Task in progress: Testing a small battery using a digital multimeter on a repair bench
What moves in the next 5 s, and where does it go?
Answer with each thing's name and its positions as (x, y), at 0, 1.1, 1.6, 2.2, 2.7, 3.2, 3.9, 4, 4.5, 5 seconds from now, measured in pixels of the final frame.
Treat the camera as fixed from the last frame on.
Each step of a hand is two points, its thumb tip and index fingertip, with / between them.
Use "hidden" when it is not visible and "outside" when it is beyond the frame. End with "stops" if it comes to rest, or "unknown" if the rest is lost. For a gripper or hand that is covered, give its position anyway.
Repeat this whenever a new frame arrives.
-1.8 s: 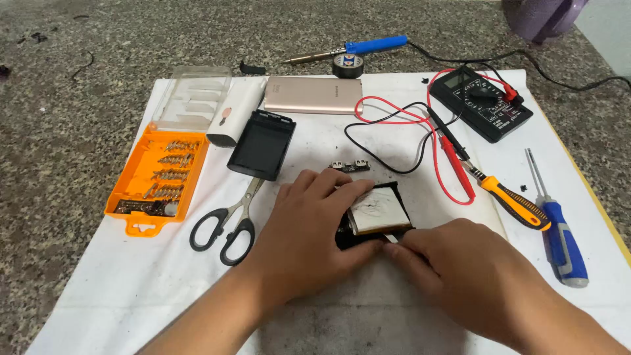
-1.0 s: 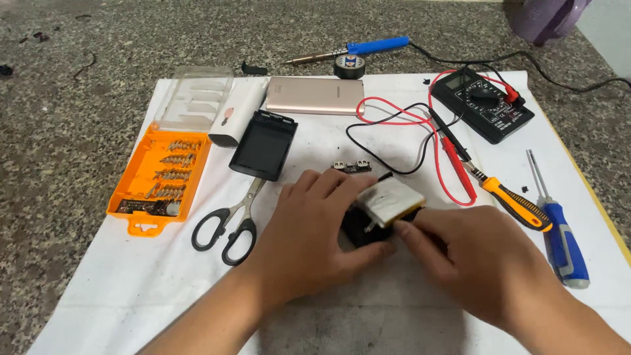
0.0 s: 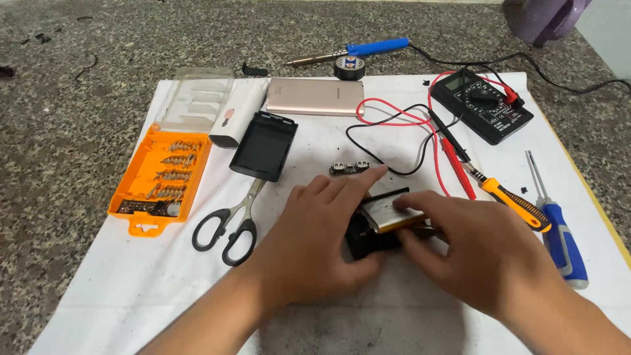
silver pouch battery: (392, 212) (427, 163) (422, 168) stops
black plastic case tray: (375, 235) (385, 227) (387, 232) (391, 243) (400, 256) (396, 254) (316, 191) (308, 188) hidden hidden
metal tweezers: (430, 231) hidden hidden hidden (400, 214) (403, 210) (423, 210) (425, 209) (448, 223) (448, 223)
left hand: (376, 259)/(386, 169) (381, 249)/(361, 149) (391, 273)/(379, 156) (381, 277)/(398, 192) (401, 288)/(413, 237) (399, 303)/(402, 236) (356, 271)/(367, 236) (352, 261)/(361, 228) (332, 232)/(336, 211) (337, 234)/(340, 213)
right hand: (410, 238)/(398, 207) (444, 182)/(436, 157) (449, 201)/(422, 184) (438, 191)/(442, 206) (413, 219)/(408, 208) (415, 219)/(406, 209) (439, 222)/(433, 214) (445, 229)/(443, 222) (430, 199)/(450, 145) (419, 191)/(429, 156)

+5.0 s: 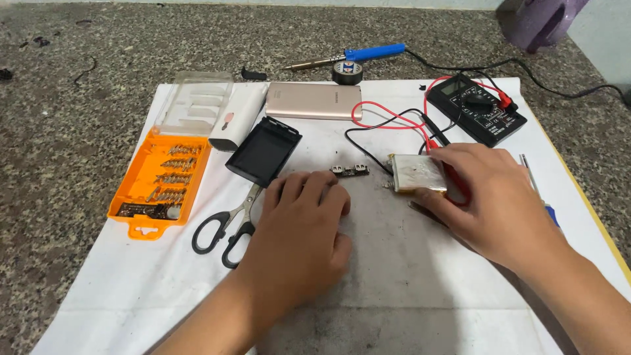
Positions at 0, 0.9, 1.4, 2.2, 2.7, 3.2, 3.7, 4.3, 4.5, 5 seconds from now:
silver pouch battery: (419, 173) (390, 228) (394, 247) stops
red multimeter probe: (455, 177) (455, 177) (446, 165) (474, 158) (426, 157) (388, 185) (377, 173) (398, 189) (405, 195) (389, 250)
black multimeter probe: (438, 131) (438, 131) (438, 131) (438, 131) (438, 131) (438, 131) (438, 131) (451, 151) (451, 154) (470, 137)
left hand: (335, 236)/(339, 216) (331, 230)/(329, 203) (331, 230)/(334, 201) (332, 228)/(337, 195) (378, 224)/(390, 178) (394, 232)/(394, 199) (373, 204)/(384, 185) (381, 215)/(386, 199) (382, 213)/(401, 180) (421, 283)/(372, 248)
right hand: (416, 194)/(425, 160) (389, 261)/(392, 192) (458, 195)/(455, 170) (477, 177)/(484, 180) (443, 179)/(442, 192) (402, 220)/(386, 209) (426, 199)/(417, 167) (448, 179)/(439, 173) (456, 181)/(453, 157) (503, 154)/(476, 131)

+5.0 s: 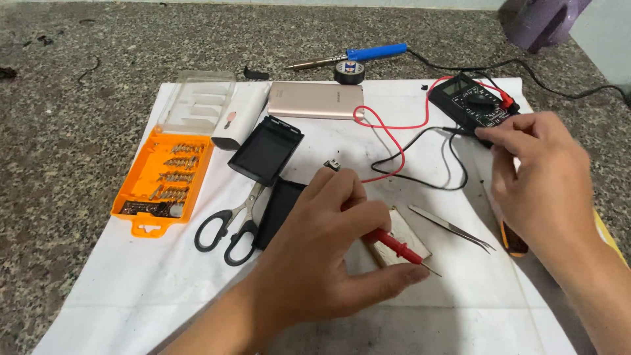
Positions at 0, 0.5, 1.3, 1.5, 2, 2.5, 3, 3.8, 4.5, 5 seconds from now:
red multimeter probe: (392, 244) (389, 220) (343, 152) (358, 179) (370, 220) (365, 202) (351, 192) (356, 192) (356, 206) (358, 207)
black multimeter probe: (473, 134) (460, 160) (469, 153) (424, 184) (429, 198) (437, 191) (442, 183) (422, 191) (426, 204) (427, 203)
left hand: (424, 278)/(375, 244) (406, 236)/(401, 218) (365, 187)/(344, 167) (379, 217)/(379, 199) (389, 250)/(385, 243) (374, 226)/(381, 221) (372, 209)/(380, 206) (382, 222)/(366, 231) (383, 224)/(381, 220) (389, 227)/(386, 228)
right hand: (505, 152)/(479, 130) (486, 173)/(467, 150) (476, 161)/(440, 142) (413, 207)/(398, 214) (406, 221)/(411, 228) (417, 204)/(413, 210) (424, 196)/(413, 204) (399, 215)/(398, 208) (391, 227)/(395, 226) (396, 223)/(400, 236)

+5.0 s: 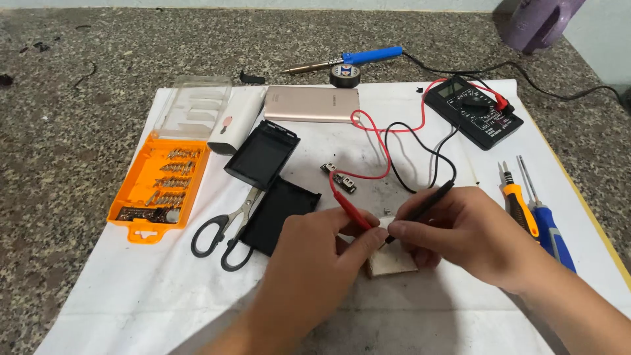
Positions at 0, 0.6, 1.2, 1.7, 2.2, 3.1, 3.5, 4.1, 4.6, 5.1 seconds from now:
right hand: (392, 227)/(396, 241) (394, 221)/(392, 224) (396, 226)/(391, 228) (407, 204)/(392, 222) stops

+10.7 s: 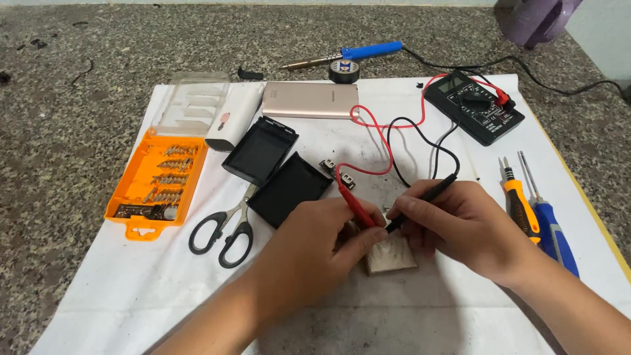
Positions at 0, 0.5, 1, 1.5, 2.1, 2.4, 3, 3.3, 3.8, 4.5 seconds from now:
red multimeter probe: (357, 208) (358, 208) (357, 208) (356, 210) (360, 211) (360, 211) (367, 221) (372, 231) (372, 231) (350, 219)
left hand: (384, 237)/(381, 231) (384, 236)/(380, 231) (383, 237)/(383, 229) (385, 236)/(383, 241) (387, 241)/(382, 242) (386, 241)/(382, 244) (397, 254)/(394, 251) (405, 261)/(398, 256) (408, 264)/(397, 255) (367, 222)/(371, 214)
right hand: (402, 202)/(393, 221) (403, 201)/(393, 222) (410, 200)/(399, 220) (407, 205)/(396, 224) (407, 203)/(396, 225) (408, 203)/(396, 224) (412, 207)/(405, 228) (401, 214)/(400, 244) (402, 216)/(402, 243) (403, 198)/(388, 203)

